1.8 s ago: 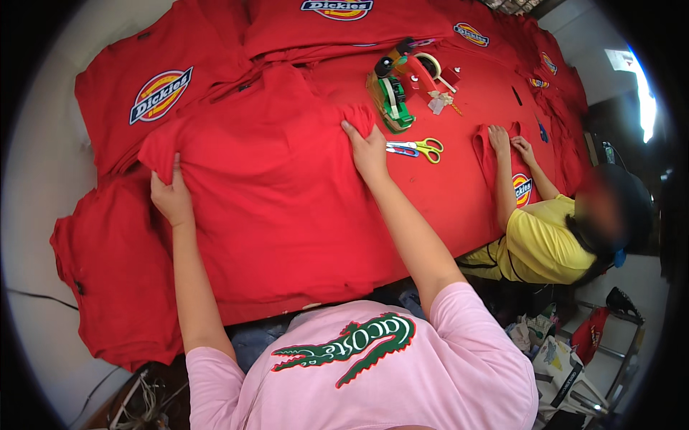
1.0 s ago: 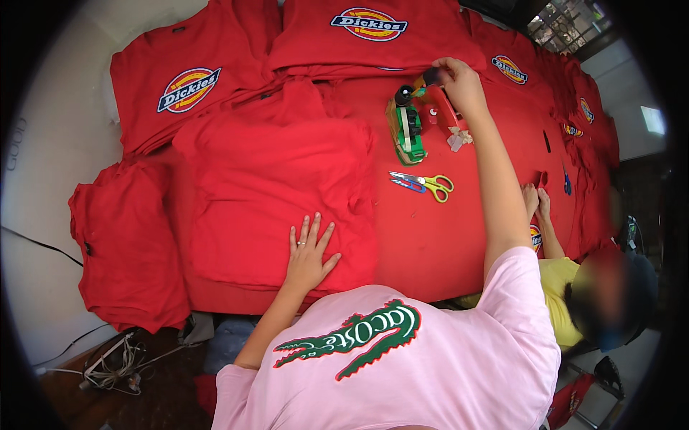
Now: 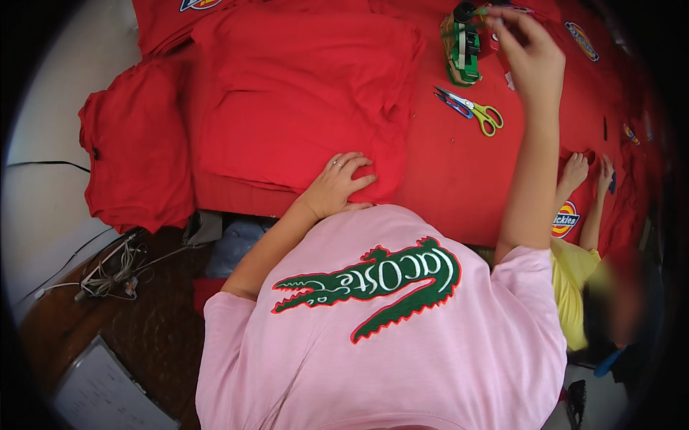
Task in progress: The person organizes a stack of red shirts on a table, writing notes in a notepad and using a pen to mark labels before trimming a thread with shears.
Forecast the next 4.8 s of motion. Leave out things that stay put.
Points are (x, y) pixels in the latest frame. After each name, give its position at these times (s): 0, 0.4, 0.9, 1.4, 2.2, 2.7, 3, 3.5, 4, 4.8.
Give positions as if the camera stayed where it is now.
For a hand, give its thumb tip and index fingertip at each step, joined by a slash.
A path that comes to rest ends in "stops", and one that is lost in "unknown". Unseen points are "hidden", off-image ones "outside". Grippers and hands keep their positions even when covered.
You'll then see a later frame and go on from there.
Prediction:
stack of red sleeveless shirts: (307, 97) (303, 102) (287, 96) (287, 96) (294, 82) (296, 93) (301, 96) (289, 96) (292, 86) (300, 94)
green marker pen: (481, 11) (439, 161) (367, 155) (355, 117) (297, 103) (445, 157) (426, 166) (352, 133) (329, 116) (421, 173)
green pen cap: hidden hidden (348, 169) (275, 136) (271, 105) (341, 167) (368, 186) (255, 139) (285, 119) (270, 125)
left hand: (370, 200)/(371, 176) (262, 154)/(265, 154) (339, 177)/(340, 173) (284, 146)/(283, 150) (286, 104)/(276, 109) (343, 174)/(336, 163) (356, 199)/(354, 186) (274, 143)/(261, 142) (303, 122)/(291, 125) (291, 125)/(279, 130)
right hand: (494, 27)/(491, 16) (435, 162)/(435, 150) (364, 154)/(359, 152) (345, 118)/(343, 114) (291, 103)/(293, 99) (437, 147)/(436, 139) (419, 157)/(417, 149) (344, 130)/(344, 123) (315, 116)/(317, 116) (405, 161)/(406, 155)

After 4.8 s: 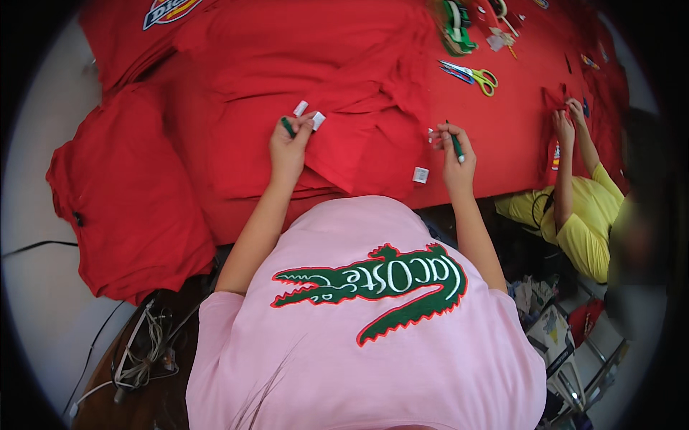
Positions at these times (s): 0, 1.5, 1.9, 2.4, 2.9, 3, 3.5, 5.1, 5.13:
green marker pen: (455, 143) (356, 123) (454, 130) (454, 138) (464, 129) (469, 127) (391, 90) (465, 141) (468, 141)
green pen cap: (287, 127) (305, 125) (280, 118) (305, 132) (414, 158) (413, 158) (291, 132) (403, 162) (392, 155)
left hand: (311, 122)/(299, 130) (324, 122)/(315, 127) (298, 112)/(290, 117) (323, 125)/(312, 127) (404, 168)/(407, 148) (405, 161)/(405, 144) (317, 135)/(297, 136) (407, 172)/(403, 161) (404, 167)/(396, 156)
right hand: (438, 136)/(436, 130) (344, 123)/(346, 119) (437, 122)/(438, 115) (438, 135)/(445, 127) (449, 122)/(455, 115) (454, 120)/(460, 113) (380, 81)/(367, 71) (453, 131)/(456, 124) (455, 131)/(458, 124)

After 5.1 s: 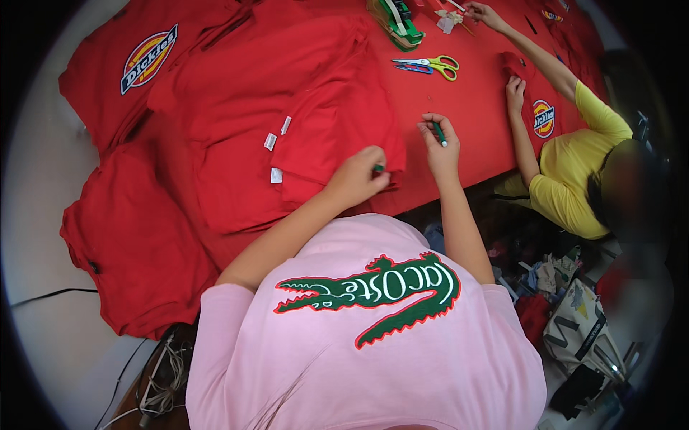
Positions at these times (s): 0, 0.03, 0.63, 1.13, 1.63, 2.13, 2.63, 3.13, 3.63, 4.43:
stack of red sleeveless shirts: (285, 113) (286, 113) (272, 114) (275, 111) (274, 117) (278, 119) (272, 116) (276, 114) stops
green marker pen: (438, 132) (441, 132) (355, 103) (322, 120) (399, 101) (411, 141) (344, 130) (333, 128) (416, 140) (422, 126)
green pen cap: (379, 169) (366, 165) (329, 168) (297, 171) (297, 171) (283, 156) (303, 139) hidden hidden (300, 159)
left hand: (386, 178)/(379, 167) (380, 173)/(369, 165) (307, 153)/(291, 155) (289, 128)/(277, 140) (284, 154)/(279, 157) (288, 162)/(292, 149) (317, 130)/(318, 128) (307, 131)/(315, 132) (301, 130)/(308, 131) (316, 163)/(309, 166)
right hand: (424, 126)/(425, 119) (426, 125)/(427, 118) (343, 98)/(330, 96) (310, 126)/(311, 120) (377, 99)/(373, 94) (392, 142)/(398, 134) (327, 131)/(322, 119) (323, 128)/(316, 122) (401, 137)/(404, 128) (406, 121)/(409, 109)

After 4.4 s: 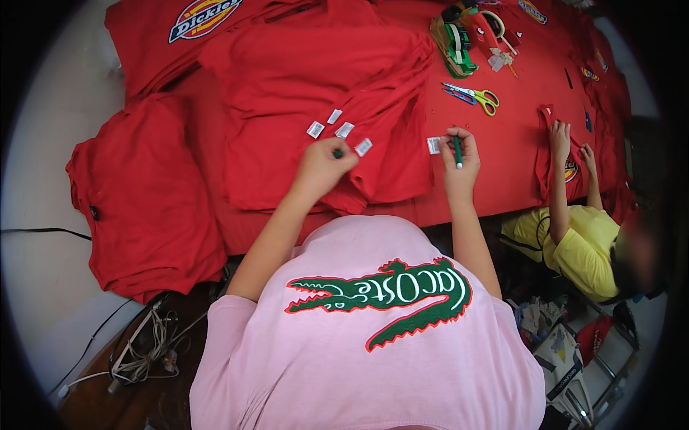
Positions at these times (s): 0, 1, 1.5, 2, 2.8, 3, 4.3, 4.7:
stack of red sleeveless shirts: (325, 107) (319, 106) (325, 107) (325, 108) (318, 104) (320, 103) (320, 107) (316, 88)
green marker pen: (458, 149) (377, 127) (465, 143) (455, 142) (400, 115) (392, 122) (443, 146) (376, 130)
green pen cap: (338, 154) hidden hidden (333, 146) hidden hidden (355, 155) (355, 150)
left hand: (353, 160)/(345, 163) (342, 129)/(348, 130) (343, 131)/(347, 132) (350, 135)/(345, 134) (358, 152)/(363, 137) (360, 141)/(359, 132) (375, 151)/(370, 134) (365, 130)/(365, 134)
right hand: (444, 142)/(449, 132) (361, 128)/(363, 125) (453, 136)/(454, 131) (438, 139)/(446, 130) (387, 117)/(380, 106) (376, 124)/(374, 117) (426, 145)/(434, 135) (372, 128)/(368, 118)

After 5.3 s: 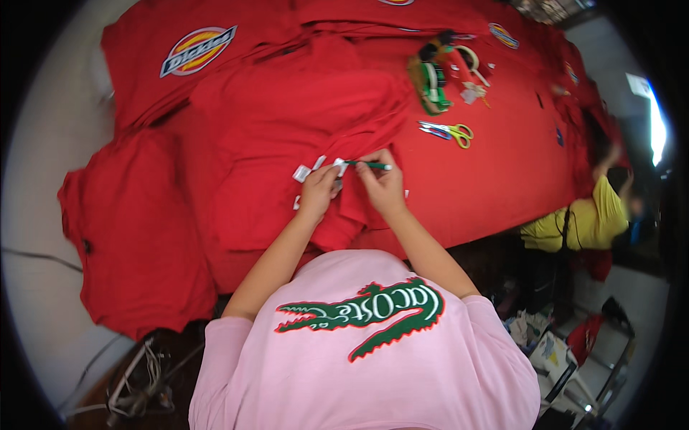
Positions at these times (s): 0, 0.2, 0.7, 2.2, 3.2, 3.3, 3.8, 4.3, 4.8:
stack of red sleeveless shirts: (301, 140) (301, 146) (305, 149) (306, 153) (304, 149) (305, 150) (305, 149) (303, 149) (301, 153)
green marker pen: (371, 164) (368, 165) (423, 162) (441, 187) (393, 157) (393, 158) (377, 165) (377, 165) (376, 171)
left hand: (338, 167)/(343, 175) (338, 167)/(345, 173) (341, 166)/(349, 162) (386, 215)/(388, 200) (364, 186)/(354, 176) (361, 183)/(352, 175) (343, 169)/(344, 169) (341, 167)/(340, 168) (350, 179)/(341, 166)
right hand: (360, 164)/(363, 162) (357, 164)/(362, 163) (406, 155)/(404, 151) (431, 183)/(434, 181) (394, 156)/(383, 148) (393, 156)/(383, 148) (364, 166)/(366, 164) (363, 164)/(367, 164) (361, 173)/(364, 172)

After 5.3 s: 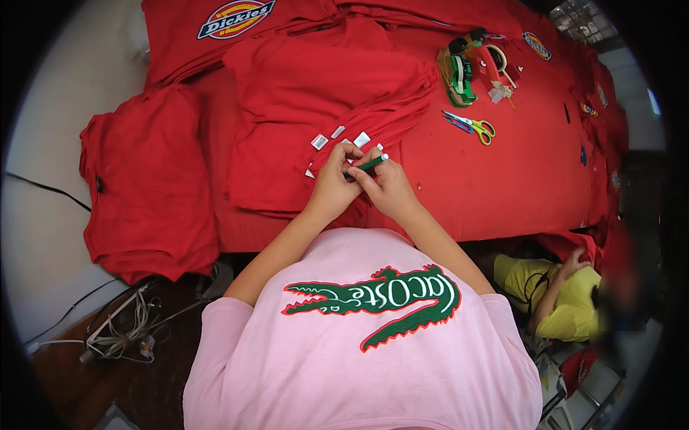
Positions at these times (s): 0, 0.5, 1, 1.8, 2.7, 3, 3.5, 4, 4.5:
stack of red sleeveless shirts: (323, 118) (314, 122) (342, 141) (342, 131) (332, 190) (344, 266) (363, 52) (337, 133) (337, 133)
green marker pen: (368, 164) (437, 159) (461, 124) hidden hidden hidden hidden (488, 187) (484, 37)
green pen cap: (349, 174) (412, 158) (436, 117) hidden hidden hidden hidden (484, 206) hidden
left hand: (369, 175)/(358, 156) (341, 169)/(316, 151) (429, 236)/(441, 210) (280, 176)/(276, 165) (267, 265)/(265, 232) (158, 264)/(154, 235) (35, 186)/(42, 127) (250, 210)/(240, 205) (267, 196)/(244, 188)
right hand: (355, 173)/(359, 166) (427, 159)/(427, 154) (457, 123)/(450, 115) (393, 178)/(387, 181) (442, 271)/(444, 233) (562, 271)/(568, 226) (660, 197)/(648, 150) (490, 170)/(484, 178) (483, 34)/(488, 37)

